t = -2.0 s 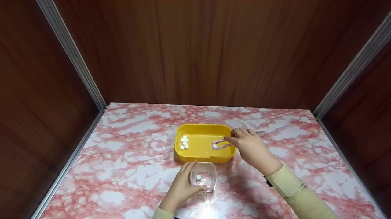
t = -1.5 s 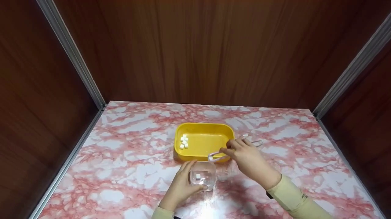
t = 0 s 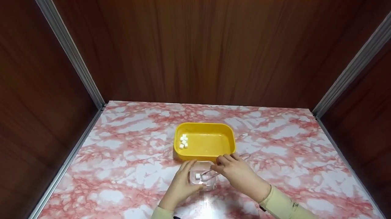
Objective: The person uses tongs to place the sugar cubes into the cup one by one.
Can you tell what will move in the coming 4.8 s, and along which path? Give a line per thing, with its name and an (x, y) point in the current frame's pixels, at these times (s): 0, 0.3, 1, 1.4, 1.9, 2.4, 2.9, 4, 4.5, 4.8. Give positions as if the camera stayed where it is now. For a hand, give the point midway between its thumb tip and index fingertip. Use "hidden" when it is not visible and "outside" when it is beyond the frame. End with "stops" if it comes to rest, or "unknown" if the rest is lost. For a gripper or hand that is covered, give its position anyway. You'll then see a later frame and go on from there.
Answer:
pink tongs: (219, 170) (218, 170) (219, 169) (220, 167) (223, 162) (225, 156) (224, 149) (218, 140) (215, 138) (213, 138)
right hand: (219, 168) (221, 168) (221, 165) (223, 163) (227, 158) (227, 153) (226, 145) (219, 139) (215, 137) (214, 136)

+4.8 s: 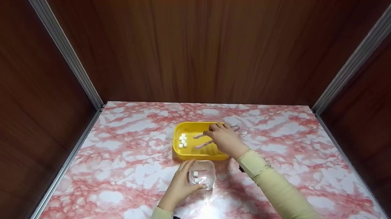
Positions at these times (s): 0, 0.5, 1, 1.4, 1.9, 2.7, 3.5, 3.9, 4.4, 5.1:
pink tongs: (212, 137) (210, 137) (206, 137) (203, 138) (200, 138) (198, 139) (199, 141) (199, 141) (200, 140) (205, 137)
right hand: (213, 135) (210, 135) (206, 135) (203, 137) (200, 137) (198, 138) (198, 140) (198, 140) (199, 139) (205, 137)

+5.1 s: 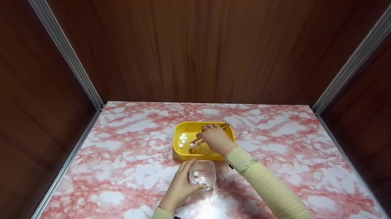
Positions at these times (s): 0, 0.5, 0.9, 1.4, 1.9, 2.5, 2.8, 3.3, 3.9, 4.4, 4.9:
pink tongs: (205, 137) (209, 136) (213, 136) (215, 136) (218, 138) (220, 140) (222, 143) (223, 150) (221, 159) (217, 164) (217, 164)
white sugar cube: (192, 145) (195, 144) (198, 144) (201, 143) (202, 144) (204, 146) (205, 149) (206, 157) (204, 168) (202, 174) (203, 175)
right hand: (205, 137) (210, 135) (213, 135) (216, 135) (219, 135) (221, 138) (222, 141) (224, 148) (219, 160) (218, 163) (217, 164)

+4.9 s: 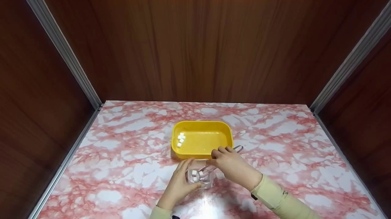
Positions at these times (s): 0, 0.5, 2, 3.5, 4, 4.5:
pink tongs: (215, 163) (215, 162) (217, 145) (208, 132) (205, 130) (202, 130)
right hand: (215, 162) (216, 161) (217, 145) (207, 131) (205, 129) (202, 129)

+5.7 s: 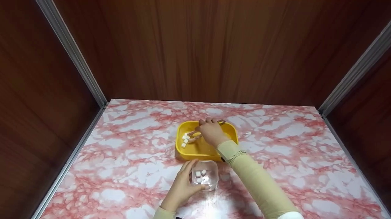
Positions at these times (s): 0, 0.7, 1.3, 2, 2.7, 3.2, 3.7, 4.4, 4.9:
pink tongs: (203, 131) (201, 132) (202, 132) (203, 133) (204, 132) (209, 131) (213, 131) (218, 134) (223, 136)
white sugar cube: (188, 137) (188, 139) (188, 140) (190, 141) (191, 141) (195, 140) (199, 139) (203, 141) (208, 143)
right hand: (203, 130) (201, 130) (202, 131) (203, 131) (203, 131) (208, 130) (213, 130) (219, 132) (224, 135)

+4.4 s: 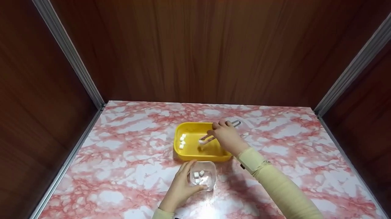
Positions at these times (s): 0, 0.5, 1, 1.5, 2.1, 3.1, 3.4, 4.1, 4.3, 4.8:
pink tongs: (216, 134) (221, 137) (225, 138) (229, 139) (230, 145) (221, 166) stops
white sugar cube: (201, 142) (206, 144) (209, 144) (212, 145) (212, 151) (205, 176) (205, 177) (205, 176) (205, 177) (203, 179)
right hand: (216, 133) (221, 136) (224, 137) (229, 137) (232, 143) (222, 165) stops

